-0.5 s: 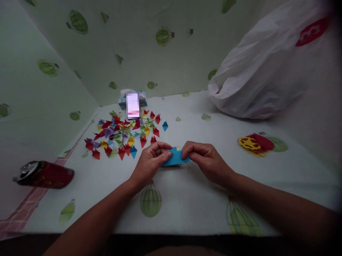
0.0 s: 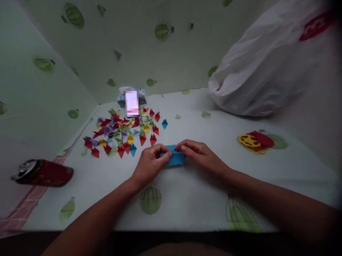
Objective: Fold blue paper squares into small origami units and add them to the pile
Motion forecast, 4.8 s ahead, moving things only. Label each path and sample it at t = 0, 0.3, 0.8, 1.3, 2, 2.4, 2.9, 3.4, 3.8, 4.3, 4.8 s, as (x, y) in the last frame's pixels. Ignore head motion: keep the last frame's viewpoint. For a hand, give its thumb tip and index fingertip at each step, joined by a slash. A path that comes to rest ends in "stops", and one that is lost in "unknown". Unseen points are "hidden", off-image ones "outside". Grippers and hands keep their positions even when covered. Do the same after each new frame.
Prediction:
blue origami paper: (175, 159) (176, 164) (177, 163) (179, 153) (174, 148) (174, 157) (176, 160) (178, 160) (175, 159) (172, 163) (172, 163)
left hand: (173, 153)/(170, 157) (176, 157)/(174, 162) (176, 155)/(172, 161) (172, 154)/(173, 143) (171, 149)/(165, 158) (177, 155)/(169, 159) (179, 156)/(172, 158) (178, 157)/(172, 155) (178, 157)/(175, 163) (176, 155)/(176, 162) (175, 154)/(177, 160)
right hand: (179, 149)/(176, 154) (177, 157)/(180, 164) (178, 156)/(185, 163) (180, 149)/(185, 155) (179, 150)/(188, 159) (180, 150)/(188, 158) (175, 161)/(182, 165) (178, 154)/(182, 155) (178, 157)/(180, 154) (179, 156)/(178, 154) (181, 157)/(177, 157)

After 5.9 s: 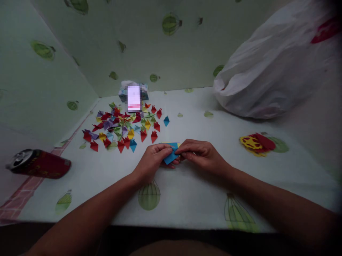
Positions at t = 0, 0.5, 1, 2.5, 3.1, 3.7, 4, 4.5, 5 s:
blue origami paper: (170, 156) (172, 152) (174, 154) (176, 155) (178, 156) (177, 158) (176, 156) (175, 158) (175, 154)
right hand: (182, 153)/(174, 156) (183, 145)/(178, 147) (179, 152)/(182, 158) (179, 152)/(183, 156) (178, 152)/(183, 157) (177, 154)/(183, 161) (177, 152)/(182, 159) (180, 152)/(184, 158) (180, 147)/(185, 156)

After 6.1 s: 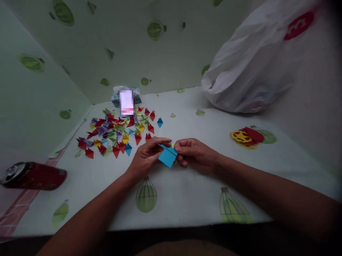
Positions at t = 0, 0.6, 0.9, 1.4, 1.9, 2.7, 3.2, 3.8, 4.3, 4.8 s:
left hand: (167, 150)/(170, 143) (171, 158)/(167, 160) (173, 156)/(168, 158) (170, 152)/(170, 158) (168, 148)/(169, 158) (167, 149)/(165, 157) (168, 149)/(168, 159) (173, 155)/(173, 157) (169, 150)/(170, 157) (169, 152)/(170, 156)
right hand: (174, 149)/(180, 154) (169, 155)/(174, 157) (171, 154)/(171, 153) (176, 152)/(173, 152) (177, 153)/(173, 155) (176, 148)/(176, 148) (171, 148)/(178, 157) (171, 148)/(179, 154) (171, 154)/(168, 151) (178, 153)/(169, 155)

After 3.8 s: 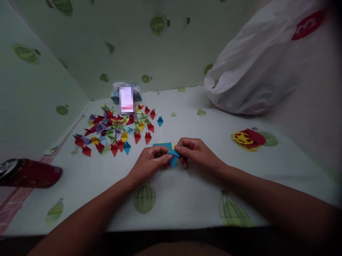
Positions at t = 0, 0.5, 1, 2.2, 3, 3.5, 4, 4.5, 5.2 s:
blue origami paper: (173, 157) (171, 155) (171, 158) (170, 154) (172, 154) (174, 153) (173, 150) stops
left hand: (174, 156)/(173, 158) (169, 150)/(170, 157) (170, 152)/(171, 156) (167, 146)/(165, 159) (170, 148)/(168, 160) (172, 149)/(169, 156) (173, 150)/(169, 154) stops
right hand: (172, 148)/(180, 155) (172, 155)/(168, 151) (179, 154)/(169, 155) (175, 141)/(174, 148) (172, 147)/(181, 157) (171, 151)/(180, 157) stops

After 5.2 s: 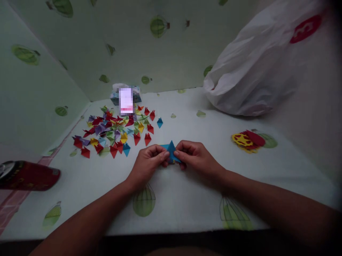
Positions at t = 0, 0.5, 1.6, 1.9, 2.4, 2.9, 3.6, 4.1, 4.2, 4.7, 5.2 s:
blue origami paper: (173, 151) (173, 152) (174, 157) (174, 160) (171, 162) (169, 160) (174, 159) (176, 164) (177, 166) (177, 161) (170, 150)
left hand: (171, 151)/(167, 155) (170, 151)/(167, 156) (173, 153)/(170, 159) (175, 156)/(170, 160) (173, 154)/(169, 157) (169, 152)/(167, 156) (173, 155)/(170, 161) (176, 158)/(171, 166) (176, 158)/(171, 165) (172, 152)/(171, 163) (169, 147)/(165, 156)
right hand: (173, 153)/(178, 157) (173, 154)/(178, 157) (173, 152)/(178, 160) (173, 155)/(178, 162) (173, 158)/(179, 165) (174, 161)/(179, 166) (174, 148)/(178, 158) (173, 148)/(180, 159) (170, 154)/(178, 161) (173, 149)/(181, 158) (172, 153)/(176, 158)

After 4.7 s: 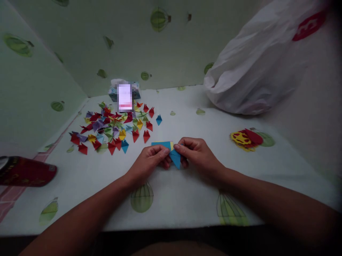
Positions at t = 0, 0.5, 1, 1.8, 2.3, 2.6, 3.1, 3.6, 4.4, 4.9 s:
blue origami paper: (175, 158) (168, 147) (168, 148) (169, 148) (173, 151) (172, 152) (172, 155) (175, 159) (176, 162) (177, 159)
left hand: (171, 149)/(170, 160) (168, 144)/(164, 153) (167, 144)/(164, 154) (166, 144)/(164, 152) (169, 150)/(167, 152) (176, 159)/(168, 148) (167, 160)/(170, 155) (165, 154)/(167, 149) (172, 153)/(172, 159) (170, 151)/(168, 159)
right hand: (172, 146)/(179, 155) (171, 150)/(174, 155) (171, 151)/(175, 155) (171, 151)/(175, 156) (176, 156)/(175, 160) (178, 156)/(178, 158) (179, 158)/(177, 157) (181, 156)/(177, 157) (179, 157)/(172, 158) (181, 157)/(174, 157)

